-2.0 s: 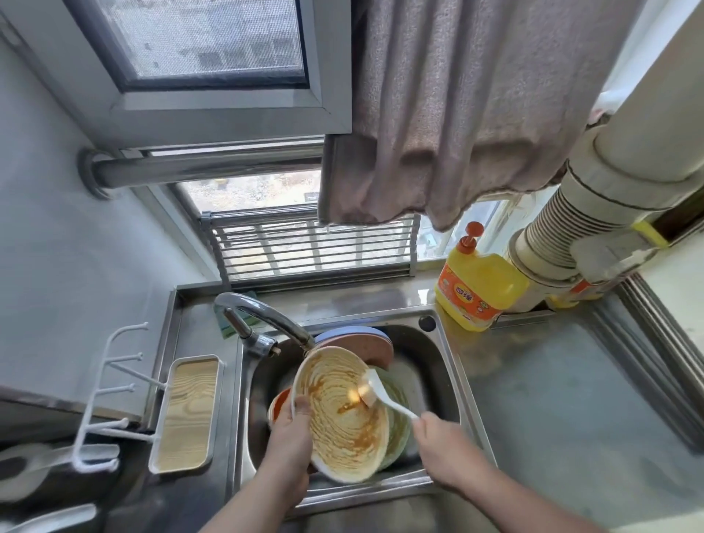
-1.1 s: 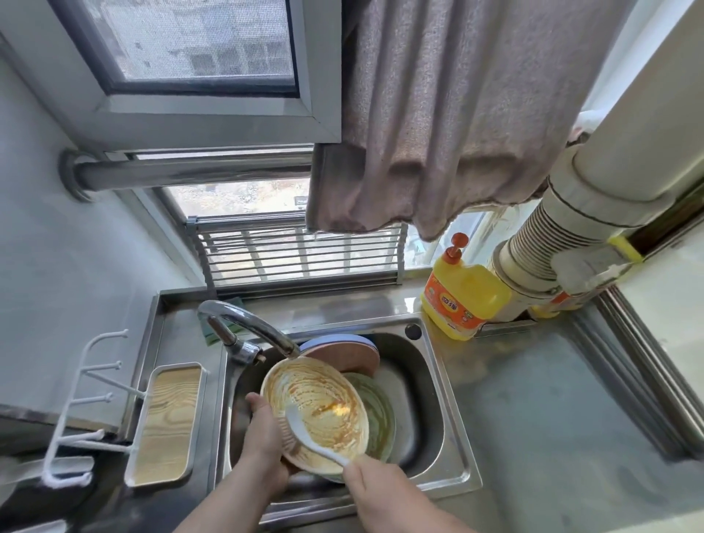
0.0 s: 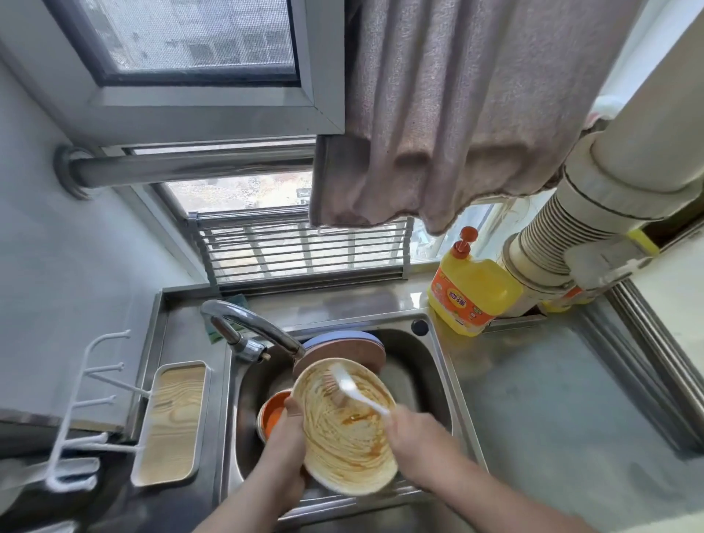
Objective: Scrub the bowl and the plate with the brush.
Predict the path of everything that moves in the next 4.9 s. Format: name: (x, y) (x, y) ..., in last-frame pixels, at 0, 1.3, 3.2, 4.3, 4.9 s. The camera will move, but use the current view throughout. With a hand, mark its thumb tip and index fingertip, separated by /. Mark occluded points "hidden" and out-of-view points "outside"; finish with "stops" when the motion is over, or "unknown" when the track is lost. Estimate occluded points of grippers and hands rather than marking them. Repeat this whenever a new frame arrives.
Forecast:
white dish brush: (357, 395) (403, 429) (412, 407) (397, 423) (395, 408)
white plate with light sauce smears: (345, 425) (355, 367) (345, 370) (356, 340) (356, 340)
green plate: (379, 421) (379, 421) (379, 421) (363, 359) (369, 375)
left hand: (288, 390)/(327, 404) (321, 405)/(337, 392) (342, 412)/(334, 409) (320, 388)/(335, 362) (317, 444)/(308, 441)
right hand: (388, 411)/(396, 433) (426, 443)/(426, 470) (446, 431)/(442, 441) (431, 450)/(435, 476) (424, 427)/(424, 446)

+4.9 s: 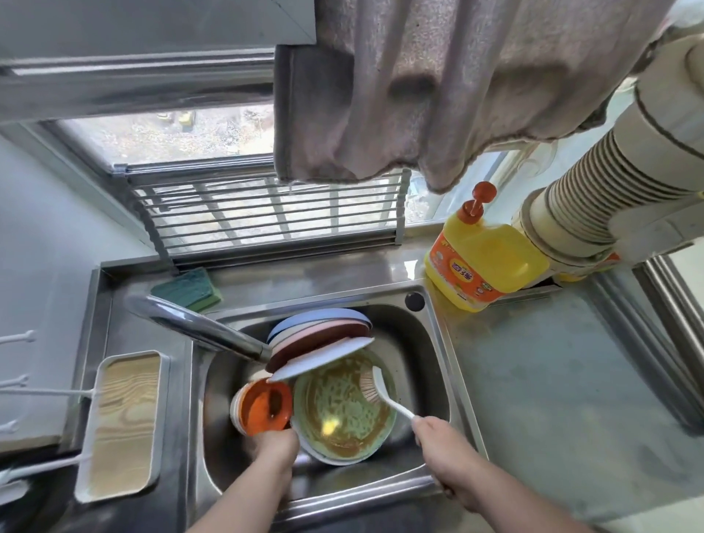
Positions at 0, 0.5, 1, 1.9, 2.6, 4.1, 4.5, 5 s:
white dish brush: (387, 400) (401, 420) (379, 366) (376, 404) (375, 415) (411, 411) (409, 405) (353, 425)
white shallow bowl with sauce: (330, 460) (316, 418) (305, 383) (311, 463) (236, 529) (368, 445) (393, 471) (275, 515)
white plate with dark sauce streaks: hidden hidden hidden (278, 404) outside (340, 492) stops
left hand: (301, 430)/(291, 425) (310, 395)/(308, 402) (305, 404)/(305, 404) (312, 413)/(310, 421) (200, 443)/(202, 440) (295, 397)/(276, 387) (316, 390)/(317, 390) (256, 382)/(272, 378)
right hand: (421, 421)/(420, 444) (427, 433)/(436, 460) (416, 390)/(416, 415) (414, 425)/(413, 454) (408, 429)/(405, 456) (446, 431)/(445, 462) (443, 427)/(443, 460) (388, 455)/(373, 435)

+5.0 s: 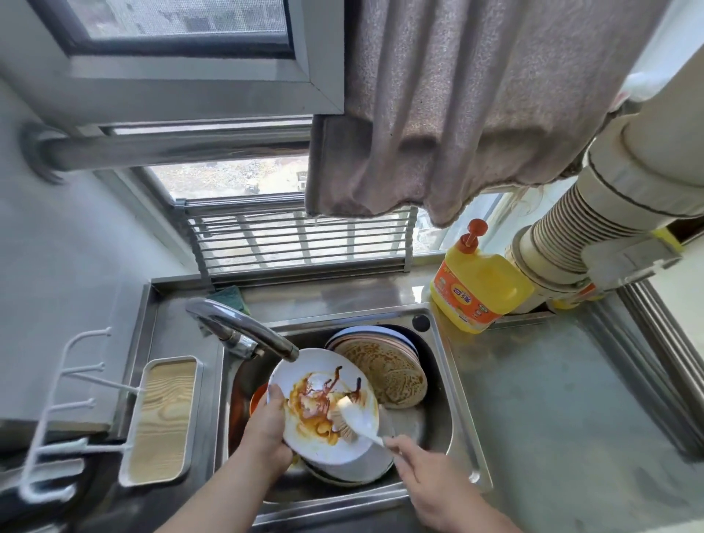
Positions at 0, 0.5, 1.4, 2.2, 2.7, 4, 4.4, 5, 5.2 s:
white dish brush: (363, 426) (311, 435) (347, 426) (312, 433) (295, 444) (369, 409) (330, 409) (312, 407) (307, 413)
white shallow bowl with sauce: (323, 406) (322, 418) (305, 410) (310, 399) (303, 398) (309, 421) (314, 417) (322, 435) (327, 432)
left hand: (277, 386)/(291, 384) (271, 404)/(289, 399) (255, 393)/(274, 387) (259, 385)/(281, 382) (249, 384)/(274, 382) (261, 391)/(282, 390) (257, 390)/(283, 393) (270, 408)/(290, 411) (276, 405)/(298, 409)
right hand: (393, 454)/(380, 437) (342, 456)/(332, 447) (374, 443)/(363, 440) (344, 458)/(332, 452) (330, 471)/(320, 465) (398, 430)/(390, 422) (357, 440)/(349, 424) (339, 428)/(331, 421) (334, 433)/(324, 426)

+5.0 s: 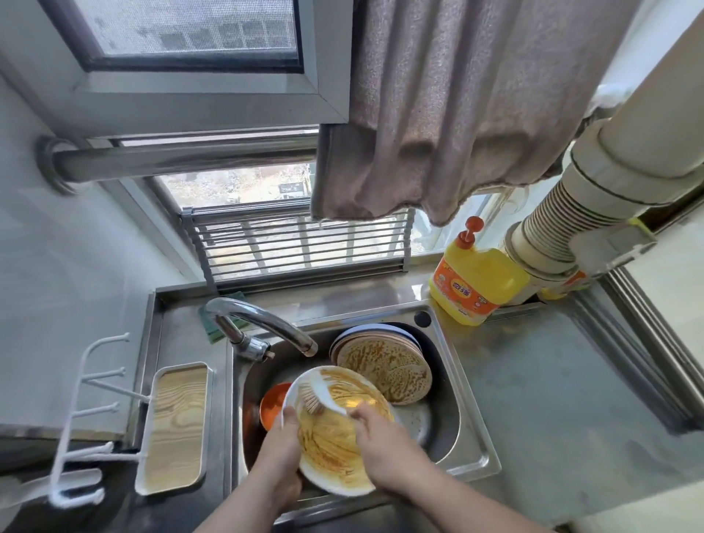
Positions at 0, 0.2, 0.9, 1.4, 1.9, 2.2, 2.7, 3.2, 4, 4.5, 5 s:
white dish brush: (329, 401) (325, 407) (317, 410) (308, 424) (316, 449) (381, 397) (368, 434) (344, 455) (345, 408) (447, 422) (444, 431)
white shallow bowl with sauce: (338, 431) (343, 427) (338, 418) (326, 405) (324, 408) (328, 421) (318, 413) (325, 401) (346, 412) (374, 365) (400, 379)
left hand: (286, 407)/(305, 410) (292, 404)/(313, 406) (287, 395)/(309, 399) (273, 389)/(323, 404) (264, 399)/(299, 409) (281, 412)/(300, 412) (274, 401)/(291, 399) (284, 390)/(302, 385) (296, 384)/(325, 392) (339, 373)/(361, 358) (349, 352)/(342, 342)
right hand: (358, 419)/(348, 414) (353, 424)/(342, 419) (343, 430)/(334, 428) (337, 443)/(328, 443) (351, 474)/(339, 458) (413, 420)/(395, 410) (394, 450)/(385, 449) (377, 477)/(367, 472) (375, 432)/(364, 425) (475, 452)/(465, 429) (468, 457)/(455, 429)

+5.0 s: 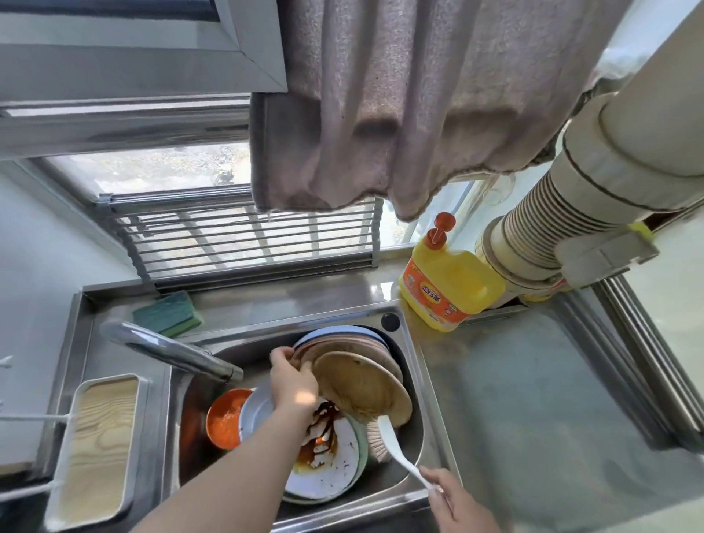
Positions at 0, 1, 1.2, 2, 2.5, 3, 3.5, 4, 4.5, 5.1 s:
white dish brush: (400, 458) (379, 434) (328, 458) (303, 440) (281, 486) (276, 481) (407, 428) (417, 209) (388, 209) (404, 193)
white shallow bowl with sauce: (362, 389) (371, 410) stops
white plate with dark sauce streaks: (320, 451) (286, 449) (252, 479) (229, 495) (229, 476) (240, 470) (305, 428) (385, 333) (409, 310) (389, 342)
left hand: (304, 361)/(297, 349) (258, 432)/(250, 399) (237, 438)/(236, 412) (196, 450)/(214, 435) (198, 436)/(214, 422) (204, 435)/(221, 420) (255, 388)/(292, 383) (313, 307)/(341, 309) (327, 293)/(349, 298) (306, 326)/(331, 326)
right hand: (426, 487)/(411, 460) (411, 461)/(396, 452) (371, 478)/(354, 474) (319, 465)/(314, 460) (313, 520)/(308, 498) (302, 513)/(307, 495) (413, 477)/(405, 480) (445, 222)/(486, 239) (414, 218)/(434, 225) (450, 218)/(458, 240)

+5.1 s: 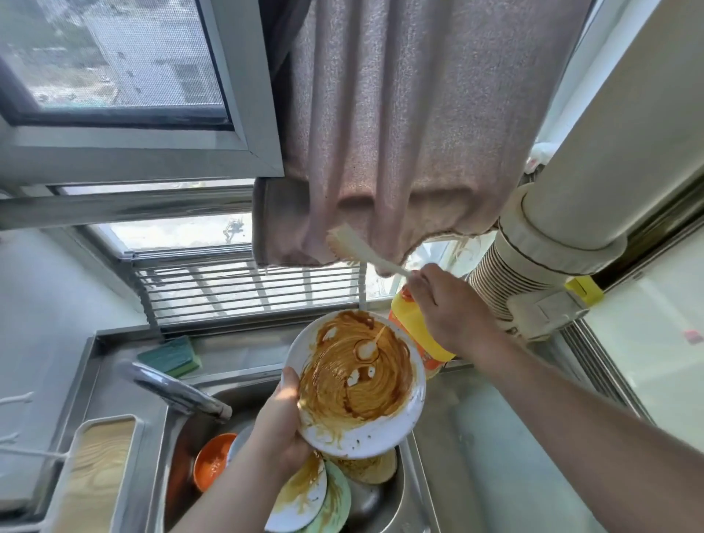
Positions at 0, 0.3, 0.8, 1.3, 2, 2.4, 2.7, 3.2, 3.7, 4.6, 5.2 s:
white dish brush: (373, 257) (358, 435) (314, 459) (301, 509) (305, 504) (287, 516) (314, 471) (252, 529) (244, 479) (257, 525) (269, 524)
white plate with dark sauce streaks: (355, 384) (307, 468) (284, 487) (277, 473) (265, 484) (258, 482) (260, 471) (261, 473) (269, 478) (241, 482) (240, 472)
left hand: (292, 369)/(316, 371) (245, 454)/(266, 453) (223, 473)/(242, 468) (220, 465)/(239, 464) (205, 474)/(233, 474) (194, 473)/(224, 470) (201, 466)/(230, 459) (198, 468)/(231, 467) (208, 474)/(228, 463) (183, 487)/(203, 472) (192, 470)/(208, 460)
right hand: (409, 278)/(419, 296) (389, 462)/(377, 435) (340, 492)/(329, 476) (321, 531)/(314, 519) (333, 511)/(328, 524) (322, 529)/(312, 532) (338, 484)/(337, 489) outside (276, 503)/(269, 499) outside outside/(293, 532)

